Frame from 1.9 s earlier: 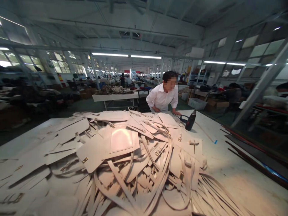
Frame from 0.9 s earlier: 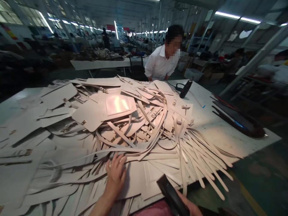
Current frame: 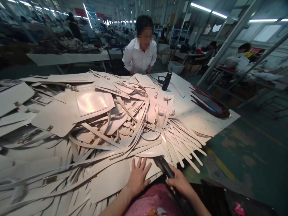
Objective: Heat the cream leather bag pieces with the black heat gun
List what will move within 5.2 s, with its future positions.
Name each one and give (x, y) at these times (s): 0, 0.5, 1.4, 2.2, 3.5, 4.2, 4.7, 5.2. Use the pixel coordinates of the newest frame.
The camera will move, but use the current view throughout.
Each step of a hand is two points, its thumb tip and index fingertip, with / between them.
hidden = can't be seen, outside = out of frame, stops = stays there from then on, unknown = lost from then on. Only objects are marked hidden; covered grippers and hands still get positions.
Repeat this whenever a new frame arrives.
black heat gun: (170, 176) (179, 179) (159, 149) (163, 164) (118, 169) (128, 172) (123, 180) (122, 175)
cream leather bag panel with straps: (126, 175) (128, 173) (126, 171) (126, 173) (117, 188) (119, 187) (117, 191) (118, 192)
left hand: (147, 182)/(151, 163) (150, 176)/(155, 164) (141, 195)/(147, 179) (124, 149)/(128, 144) (108, 165)/(109, 163) (105, 172)/(110, 168) (103, 176)/(110, 170) (103, 176)/(110, 171)
right hand: (169, 183)/(164, 164) (182, 189)/(176, 169) (154, 146)/(152, 137) (162, 168)/(161, 155) (118, 179)/(113, 161) (129, 184)/(127, 162) (125, 189)/(119, 169) (124, 185)/(119, 167)

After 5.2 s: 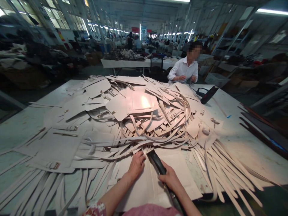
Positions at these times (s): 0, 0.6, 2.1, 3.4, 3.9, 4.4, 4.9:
black heat gun: (160, 169) (164, 168) (151, 196) (198, 193) (197, 188) (194, 181) (196, 171)
cream leather bag panel with straps: (152, 182) (154, 184) (151, 163) (150, 162) (148, 164) stops
left hand: (142, 161)/(147, 160) (146, 161)/(147, 159) (141, 142)/(140, 144) (143, 145)/(142, 140) (178, 182)/(182, 172) (175, 177)/(180, 173) (178, 176)/(181, 173)
right hand: (162, 178)/(157, 160) (164, 175)/(161, 158) (154, 215)/(146, 194) (195, 198)/(198, 186) (198, 202)/(196, 182) (193, 188)/(191, 172) (196, 176)/(191, 163)

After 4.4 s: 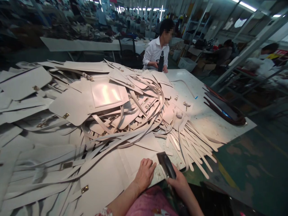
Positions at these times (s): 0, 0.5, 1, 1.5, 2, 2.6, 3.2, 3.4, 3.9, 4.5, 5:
black heat gun: (169, 170) (171, 160) (187, 164) (179, 159) (177, 159) (175, 161) (170, 158) (163, 150) (181, 157) (207, 166) (182, 157)
cream leather bag panel with straps: (124, 167) (125, 168) (130, 168) (129, 167) (127, 166) (134, 174) (137, 175) (136, 169) (121, 146) (142, 146) (142, 147)
left hand: (153, 171)/(158, 165) (155, 169)/(158, 165) (160, 157)/(162, 154) (160, 160)/(160, 157) (158, 162)/(161, 154) (166, 192)/(175, 195) (129, 161)/(133, 150) (125, 156)/(127, 144) (105, 121)/(98, 128) (152, 170)/(158, 165) (141, 171)/(152, 161)
right hand: (169, 178)/(167, 161) (170, 165)/(166, 153) (193, 176)/(182, 157) (183, 171)/(175, 153) (178, 170)/(176, 153) (175, 165)/(170, 151) (171, 164)/(166, 151) (163, 156)/(161, 144) unknown

